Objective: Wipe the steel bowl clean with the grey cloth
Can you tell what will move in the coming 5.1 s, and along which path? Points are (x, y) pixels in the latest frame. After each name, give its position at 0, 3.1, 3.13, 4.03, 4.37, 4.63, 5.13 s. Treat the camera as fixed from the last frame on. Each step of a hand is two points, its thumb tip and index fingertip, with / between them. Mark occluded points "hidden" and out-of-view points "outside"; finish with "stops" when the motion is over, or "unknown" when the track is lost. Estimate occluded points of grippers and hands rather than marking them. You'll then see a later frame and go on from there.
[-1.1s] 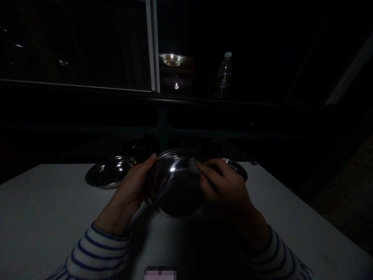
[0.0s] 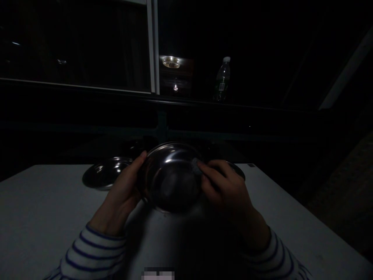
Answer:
steel bowl: (174, 177) (169, 166) (169, 166) (170, 165) (170, 165) (173, 166) (180, 173)
grey cloth: (196, 166) (176, 185) (172, 187) (176, 186) (174, 187) (174, 187) (162, 195)
left hand: (151, 157)/(157, 160) (143, 156)/(150, 154) (143, 155)/(151, 154) unknown
right hand: (204, 176)/(196, 164) (186, 191)/(179, 181) (182, 194)/(175, 185) (180, 200)/(174, 190) (179, 196)/(173, 187) (182, 194)/(175, 189) (168, 209)/(159, 200)

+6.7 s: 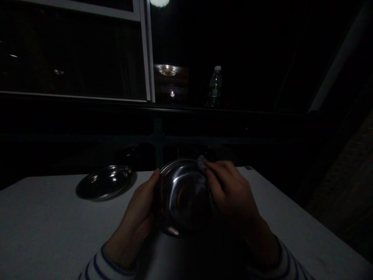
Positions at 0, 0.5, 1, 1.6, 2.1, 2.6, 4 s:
steel bowl: (185, 197) (177, 190) (173, 188) (169, 185) (171, 185) (172, 188) (175, 186)
grey cloth: (203, 164) (185, 182) (186, 175) (179, 186) (183, 179) (186, 177) (195, 184)
left hand: (164, 173)/(171, 178) (156, 170)/(162, 172) (151, 169)/(158, 170) (144, 169)/(150, 169) (146, 169)/(154, 168) (150, 170)/(155, 170) (151, 170)/(157, 171)
right hand: (211, 172)/(205, 163) (193, 190)/(185, 184) (184, 190)/(182, 179) (173, 211)/(168, 201) (174, 207)/(168, 190) (176, 204)/(170, 190) (173, 213)/(168, 202)

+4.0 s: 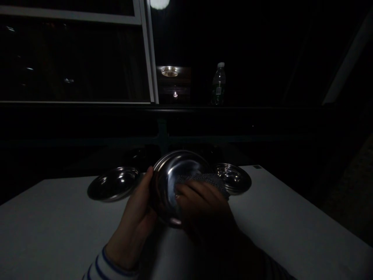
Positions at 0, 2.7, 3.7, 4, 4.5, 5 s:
grey cloth: (201, 184) (201, 188) (201, 185) (192, 193) (203, 176) (203, 183)
left hand: (156, 171)/(162, 172) (154, 171)/(163, 171) (163, 176)/(170, 180) (151, 169)/(161, 169) (152, 171)/(160, 170) (155, 170)/(161, 172)
right hand: (179, 215)/(174, 203) (177, 221)/(170, 206) (171, 219)/(165, 204) (162, 237)/(155, 215) (187, 201)/(180, 184) (186, 202)/(177, 185)

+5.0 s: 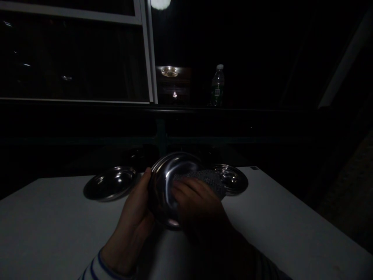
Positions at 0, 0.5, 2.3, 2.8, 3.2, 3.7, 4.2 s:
steel bowl: (178, 190) (171, 186) (169, 179) (167, 178) (169, 180) stops
grey cloth: (201, 184) (198, 179) (192, 183) (192, 185) (189, 185) (196, 187) (187, 188)
left hand: (153, 170)/(160, 172) (149, 169)/(157, 169) (143, 165)/(150, 163) (141, 168)/(147, 165) unknown
right hand: (184, 202)/(175, 186) (191, 195)/(182, 181) (177, 219)/(171, 191) (184, 209)/(173, 193) (188, 204)/(177, 190) (178, 217)/(169, 198) (189, 201)/(179, 187)

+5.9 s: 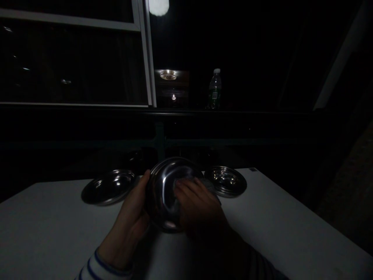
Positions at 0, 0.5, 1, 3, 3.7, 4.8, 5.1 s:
steel bowl: (175, 194) (173, 188) (173, 190) hidden (179, 193) (184, 192) (186, 202)
grey cloth: (201, 188) (194, 191) (192, 191) (189, 191) (198, 184) (196, 196) (196, 187)
right hand: (180, 211)/(171, 192) (175, 218)/(167, 200) (176, 215)/(168, 197) (187, 211)/(178, 197) (187, 204)/(179, 192) (168, 230)/(157, 206) (195, 191)/(188, 173)

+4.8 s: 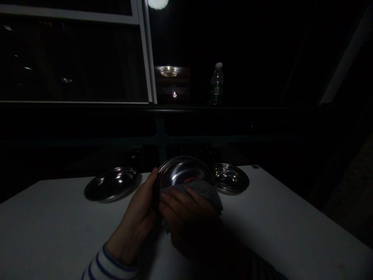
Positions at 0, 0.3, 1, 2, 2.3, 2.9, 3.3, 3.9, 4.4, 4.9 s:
steel bowl: (185, 189) (188, 199) (185, 199) (186, 193) (188, 197) (184, 189) (174, 180) (176, 181) (178, 183) (187, 186)
grey cloth: (197, 193) (197, 185) (200, 177) (195, 194) (194, 189) (210, 174) (204, 181) (196, 187) (198, 191) (199, 191)
left hand: (161, 172)/(166, 176) (171, 175)/(178, 179) (172, 174)/(178, 185) (161, 172)/(172, 191) (169, 175)/(175, 197) (161, 170)/(169, 170) unknown
right hand: (169, 227)/(158, 203) (196, 188)/(189, 170) (187, 201)/(181, 178) (169, 222)/(159, 202) (183, 203)/(176, 183) (213, 171)/(207, 159) (206, 185)/(207, 163) (186, 206)/(181, 189) (179, 210)/(171, 198) (180, 207)/(172, 190)

